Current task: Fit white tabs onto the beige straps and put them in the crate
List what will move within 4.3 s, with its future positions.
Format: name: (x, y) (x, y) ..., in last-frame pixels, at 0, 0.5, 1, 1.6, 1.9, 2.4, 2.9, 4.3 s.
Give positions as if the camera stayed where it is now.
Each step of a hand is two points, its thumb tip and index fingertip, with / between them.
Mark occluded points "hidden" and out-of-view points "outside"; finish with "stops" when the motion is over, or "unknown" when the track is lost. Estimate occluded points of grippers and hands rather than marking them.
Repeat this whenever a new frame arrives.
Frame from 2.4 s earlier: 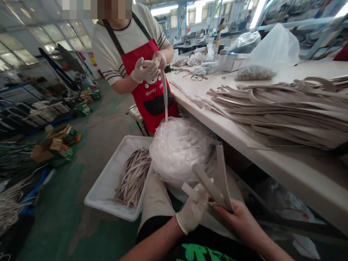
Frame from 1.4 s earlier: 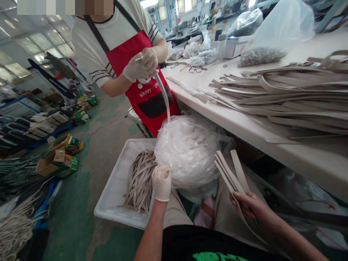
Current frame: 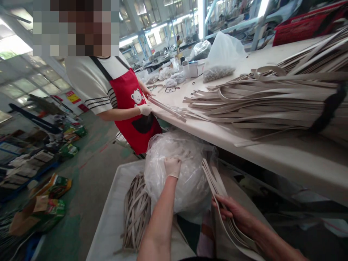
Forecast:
bunch of beige straps: (223, 203) (216, 216) (198, 214) (203, 211) (212, 207) (262, 246) (255, 239) (172, 260)
translucent white tab sleeve: hidden (201, 224) (193, 244) (196, 231) (194, 219) (191, 198) (190, 199) hidden
single beige strap: hidden hidden hidden hidden hidden (240, 245) (234, 236) outside
left hand: (180, 161)/(181, 162) (189, 225)/(195, 222) (185, 247)/(184, 233) (203, 239)/(206, 245) (207, 233)/(206, 234) (195, 199)/(197, 199) (196, 202)/(199, 201) unknown
right hand: (215, 195)/(213, 206) (204, 207)/(201, 216) (186, 214)/(186, 221) (189, 216)/(192, 220) (199, 208)/(202, 214) (242, 249)/outside (238, 240)/(255, 255) outside

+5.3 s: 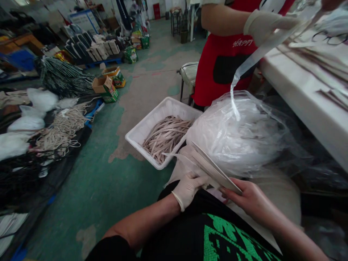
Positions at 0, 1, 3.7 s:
bunch of beige straps: (231, 188) (277, 220) outside
translucent white tab sleeve: (182, 159) (210, 174) (216, 189)
single beige strap: (212, 182) (251, 211) (239, 225)
left hand: (210, 178)/(208, 177) (234, 189)/(229, 186) (224, 161)/(225, 158)
right hand: (220, 188)/(221, 195) (258, 216)/(255, 221) (338, 225)/(295, 202)

